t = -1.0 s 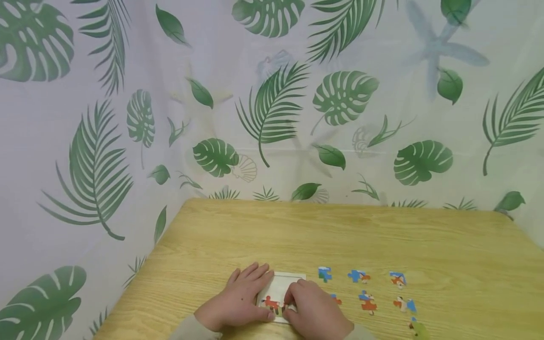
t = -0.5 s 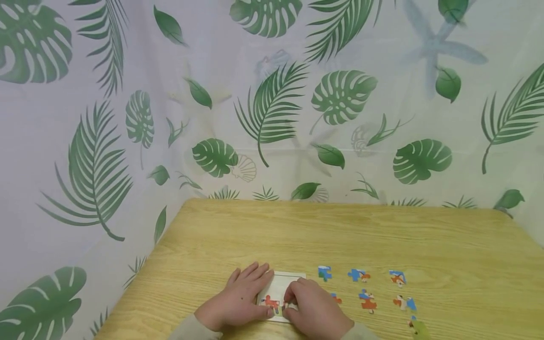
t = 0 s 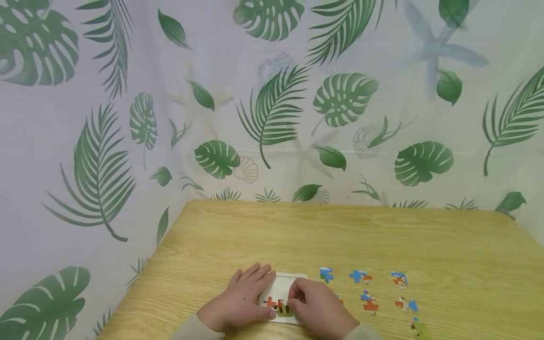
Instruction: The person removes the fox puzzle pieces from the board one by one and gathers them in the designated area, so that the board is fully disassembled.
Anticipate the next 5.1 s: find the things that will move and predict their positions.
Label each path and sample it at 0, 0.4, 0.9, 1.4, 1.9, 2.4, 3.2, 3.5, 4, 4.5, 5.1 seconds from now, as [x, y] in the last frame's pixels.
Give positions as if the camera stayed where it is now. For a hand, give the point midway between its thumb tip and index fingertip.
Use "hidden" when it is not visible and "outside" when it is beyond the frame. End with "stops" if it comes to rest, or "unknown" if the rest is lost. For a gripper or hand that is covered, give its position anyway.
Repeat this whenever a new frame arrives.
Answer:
green puzzle piece with dark fox legs: [284, 308] [298, 310] [330, 312] [339, 315] [355, 318] [360, 321] [376, 326] [374, 329] stops
right hand: [296, 292] [309, 292] [337, 295] [348, 298] [362, 301] [367, 301] [379, 308] [378, 311] [376, 308] [363, 303] [319, 296]

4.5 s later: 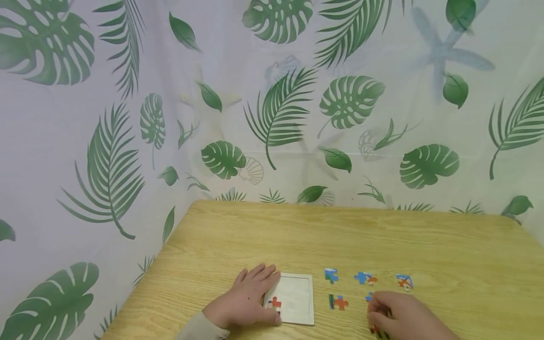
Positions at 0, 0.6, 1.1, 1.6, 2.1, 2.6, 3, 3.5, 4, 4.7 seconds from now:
right hand: [369, 304] [325, 297] [300, 290] [292, 284] [289, 284] [283, 289] [283, 293] [284, 292] [284, 290] [286, 287]

